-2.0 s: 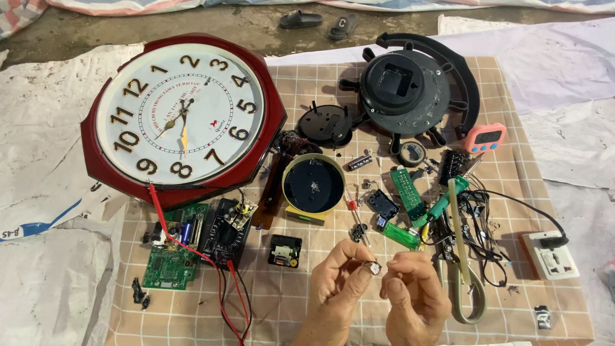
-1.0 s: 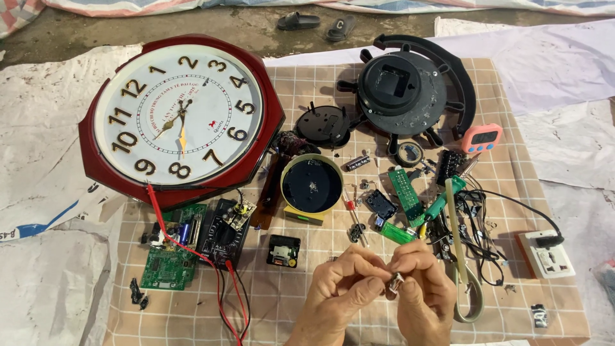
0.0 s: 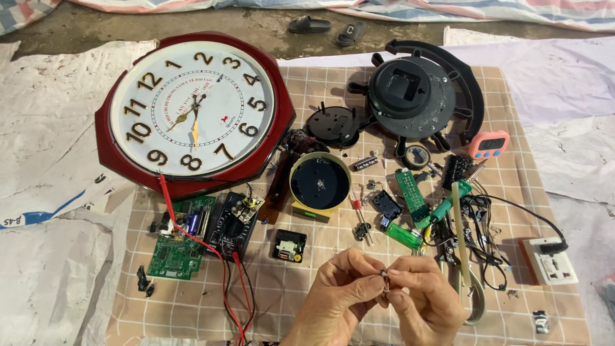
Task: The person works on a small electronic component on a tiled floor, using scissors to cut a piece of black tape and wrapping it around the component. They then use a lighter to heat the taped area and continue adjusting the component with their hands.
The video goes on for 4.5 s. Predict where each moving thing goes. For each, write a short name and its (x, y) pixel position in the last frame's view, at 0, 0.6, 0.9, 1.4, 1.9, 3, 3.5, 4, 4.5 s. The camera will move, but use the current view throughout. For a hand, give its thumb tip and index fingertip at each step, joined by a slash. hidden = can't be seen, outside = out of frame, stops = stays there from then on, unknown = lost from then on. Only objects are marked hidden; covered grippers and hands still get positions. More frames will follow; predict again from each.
small coil component: (385, 281) (399, 297) (401, 297) (390, 282) (383, 279) (381, 274) (377, 276) (374, 266) (377, 273)
left hand: (377, 281)/(366, 279) (392, 308)/(390, 286) (396, 315)/(391, 287) (385, 291)/(384, 274) (379, 286)/(383, 270) (370, 280)/(377, 269) (369, 284)/(375, 271) (370, 273)/(368, 263) (372, 280)/(369, 270)
right hand: (391, 291)/(391, 278) (407, 300)/(404, 287) (409, 301)/(408, 288) (393, 292)/(395, 285) (383, 287)/(388, 278) (384, 280)/(387, 271) (382, 284)/(384, 275) (374, 277)/(375, 263) (380, 284)/(380, 267)

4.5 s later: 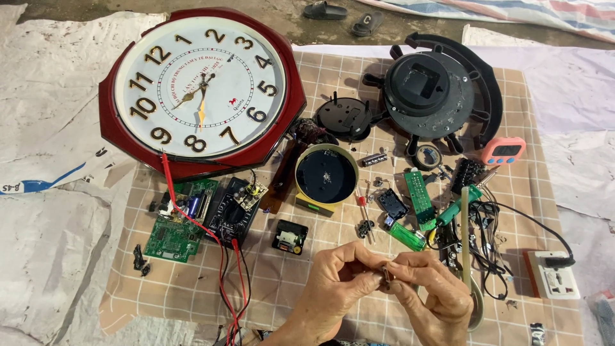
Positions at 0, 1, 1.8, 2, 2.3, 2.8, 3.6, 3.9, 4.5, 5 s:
small coil component: (386, 276) (381, 260) (376, 247) (380, 257) (382, 270) (361, 285) (343, 268) (348, 261) (353, 265) (352, 275)
left hand: (381, 283)/(380, 272) (378, 265)/(377, 251) (375, 254)/(374, 241) (378, 262)/(381, 251) (378, 269)/(380, 262) (359, 286)/(361, 285) (339, 272)/(337, 264) (347, 263)/(349, 254) (351, 266)/(352, 260) (349, 274)/(348, 266)
right hand: (387, 287)/(389, 270) (381, 275)/(391, 249) (373, 259)/(379, 250) (379, 265)/(386, 260) (382, 278)/(393, 264) (358, 294)/(364, 292) (376, 289)/(375, 275) (386, 287)/(383, 280) (378, 287)/(374, 282) (357, 289)/(363, 279)

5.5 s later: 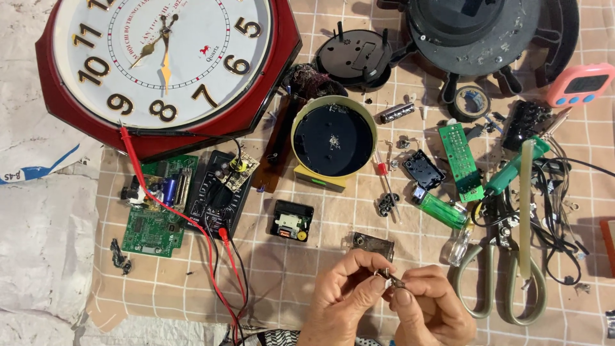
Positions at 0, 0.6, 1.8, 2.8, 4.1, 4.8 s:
small coil component: (390, 279) (387, 281) hidden (397, 302) (403, 292) (397, 274)
left hand: (384, 282)/(390, 272) (381, 284)/(385, 277) outside/(382, 307) (389, 317)/(401, 255) (397, 292)/(397, 291) (395, 283)/(390, 271)
right hand: (401, 292)/(405, 290) (395, 295)/(398, 294) outside (402, 301)/(394, 297) (415, 296)/(415, 275) (400, 277)/(399, 271)

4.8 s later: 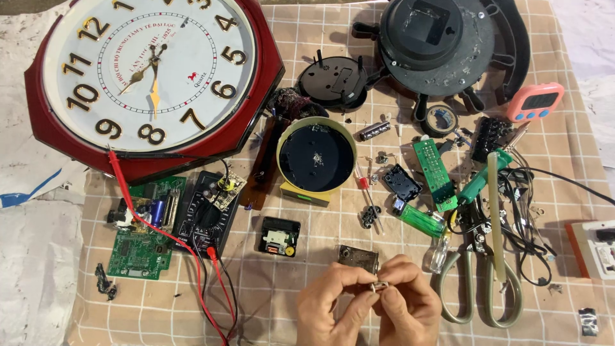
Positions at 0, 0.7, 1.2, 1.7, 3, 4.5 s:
small coil component: (380, 285) (370, 300) (373, 291) (370, 308) (371, 313) (374, 304)
left hand: (378, 294)/(372, 282) (372, 311)/(369, 295) (372, 302)/(371, 289) (362, 317)/(366, 306) (367, 319)/(368, 308) (372, 313)/(373, 302)
right hand: (383, 288)/(381, 283) (372, 304)/(371, 297) (378, 302)/(379, 295) (378, 316)/(380, 316) (381, 317)/(377, 311) (384, 303)/(383, 302)

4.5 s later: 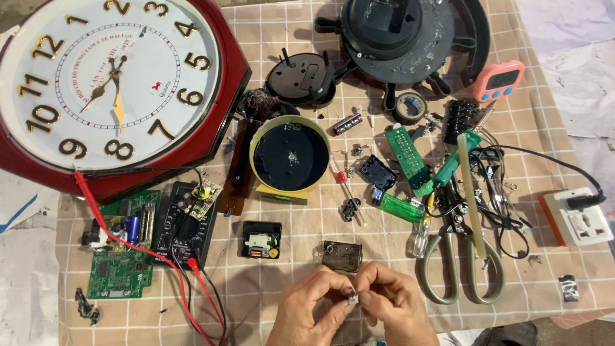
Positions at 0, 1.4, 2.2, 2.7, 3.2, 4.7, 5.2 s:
small coil component: (353, 298) (346, 281) (343, 285) (333, 297) (331, 298) (332, 271) (337, 259)
left hand: (350, 307)/(349, 296) (345, 288)/(338, 279) (341, 296)/(342, 279) (332, 309)/(328, 289) (330, 307)/(327, 293) (333, 283)/(327, 270) (340, 270)/(340, 263)
right hand: (363, 295)/(362, 295) (353, 287)/(352, 276) (351, 293)/(349, 285) (342, 302)/(336, 299) (341, 297)/(336, 293) (363, 278)/(366, 268) (346, 270)/(343, 259)

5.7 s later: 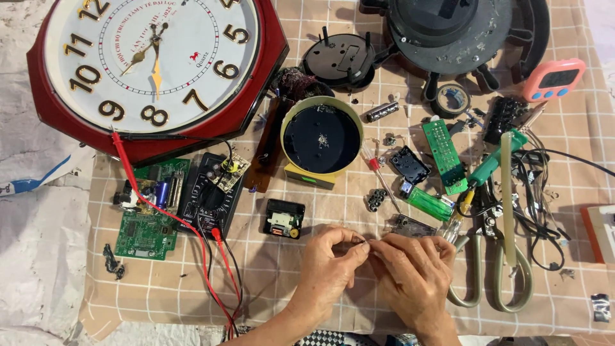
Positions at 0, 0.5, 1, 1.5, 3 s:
left hand: (368, 250)/(367, 250) (351, 248)/(354, 232) (350, 246)/(352, 233) (353, 248)/(357, 229) (352, 250)/(357, 246)
right hand: (371, 254)/(373, 245) (370, 252)/(371, 244) (373, 250)/(364, 238) (380, 255)/(376, 245) (385, 262)/(368, 249)

